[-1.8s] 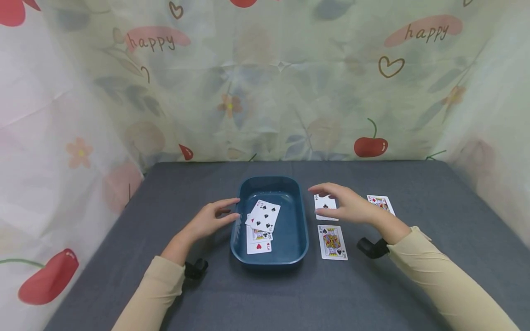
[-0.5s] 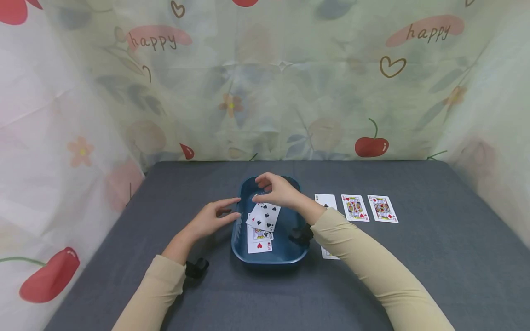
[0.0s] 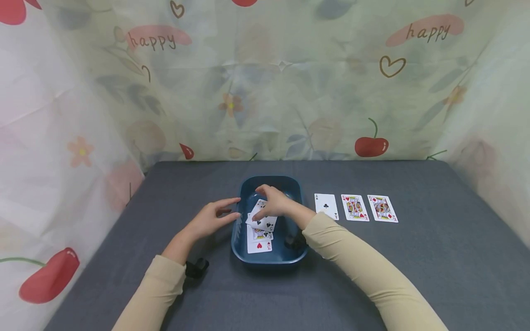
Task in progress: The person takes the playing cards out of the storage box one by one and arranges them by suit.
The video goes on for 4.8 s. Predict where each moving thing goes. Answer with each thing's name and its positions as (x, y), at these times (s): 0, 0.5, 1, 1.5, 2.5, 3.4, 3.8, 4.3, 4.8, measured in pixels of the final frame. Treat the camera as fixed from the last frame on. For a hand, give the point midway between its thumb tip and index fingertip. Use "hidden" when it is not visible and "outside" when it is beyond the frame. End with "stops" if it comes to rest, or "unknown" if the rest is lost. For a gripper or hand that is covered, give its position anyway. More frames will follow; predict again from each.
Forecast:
five of spades card: (264, 217) (263, 216) (262, 216) (262, 216) (261, 213) (273, 197) (291, 195) (313, 205) (333, 224)
right hand: (255, 203) (257, 210) (258, 211) (257, 215) (255, 209) (268, 194) (287, 193) (307, 204) (326, 222)

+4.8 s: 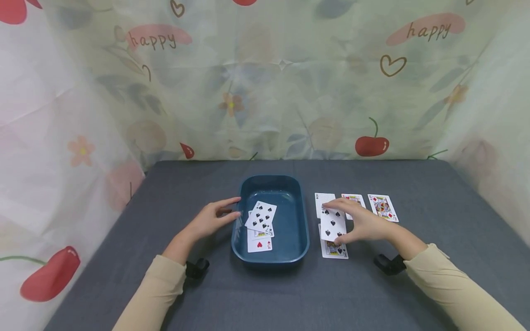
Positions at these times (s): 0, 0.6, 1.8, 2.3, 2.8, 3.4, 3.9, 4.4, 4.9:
five of spades card: (333, 223) (333, 240) (331, 252) stops
right hand: (326, 222) (326, 235) (312, 202) (286, 191) (262, 182) (255, 191) (253, 206) (257, 212) (256, 211)

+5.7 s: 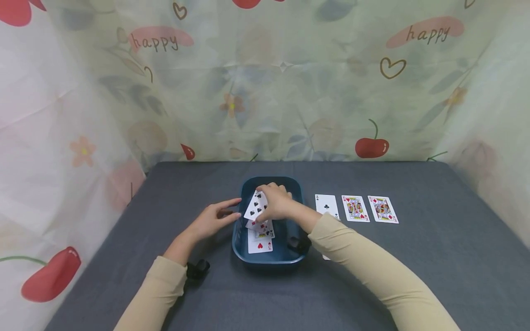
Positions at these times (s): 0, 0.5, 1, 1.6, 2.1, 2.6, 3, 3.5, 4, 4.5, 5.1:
seven of spades card: (258, 206) (266, 197) (287, 195) (322, 207) (331, 229) (333, 240) (333, 242) (338, 227) stops
right hand: (256, 203) (264, 194) (284, 193) (315, 204) (324, 226) (326, 234) (325, 233) (309, 202) (274, 189) (257, 189) (253, 204)

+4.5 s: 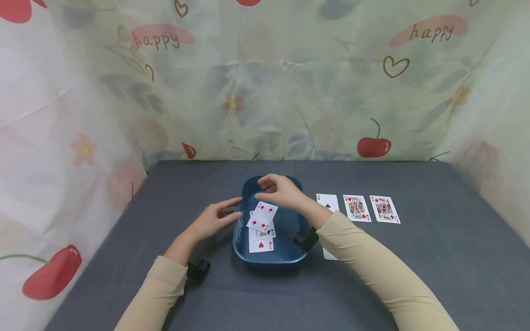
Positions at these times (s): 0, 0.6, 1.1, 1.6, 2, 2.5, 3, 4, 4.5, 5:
four of diamonds card: (263, 217) (263, 217) (261, 217) (261, 216) (257, 211) (261, 199) (282, 192) (356, 187) (378, 197) (386, 206)
right hand: (258, 189) (254, 204) (256, 211) (257, 212) (256, 208) (259, 195) (278, 189) (350, 186) (372, 194) (379, 202)

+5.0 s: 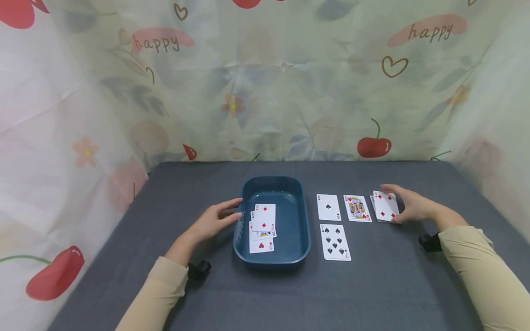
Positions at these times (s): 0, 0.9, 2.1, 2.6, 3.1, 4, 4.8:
right hand: (379, 202) (376, 201) (286, 176) (260, 185) (252, 191) (258, 213) (256, 211)

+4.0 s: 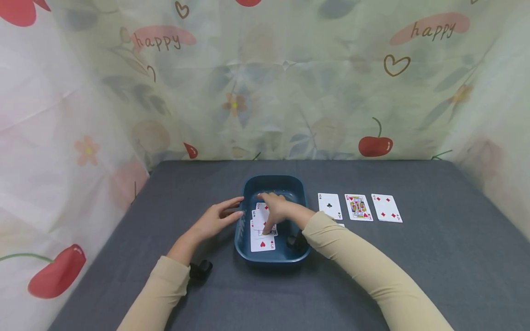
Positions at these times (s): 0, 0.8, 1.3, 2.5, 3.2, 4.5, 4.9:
two of diamonds card: (263, 216) (261, 213) (261, 204) (303, 191) (354, 190) (386, 204) (386, 206)
right hand: (259, 212) (257, 210) (258, 200) (300, 187) (349, 187) (379, 201) (380, 204)

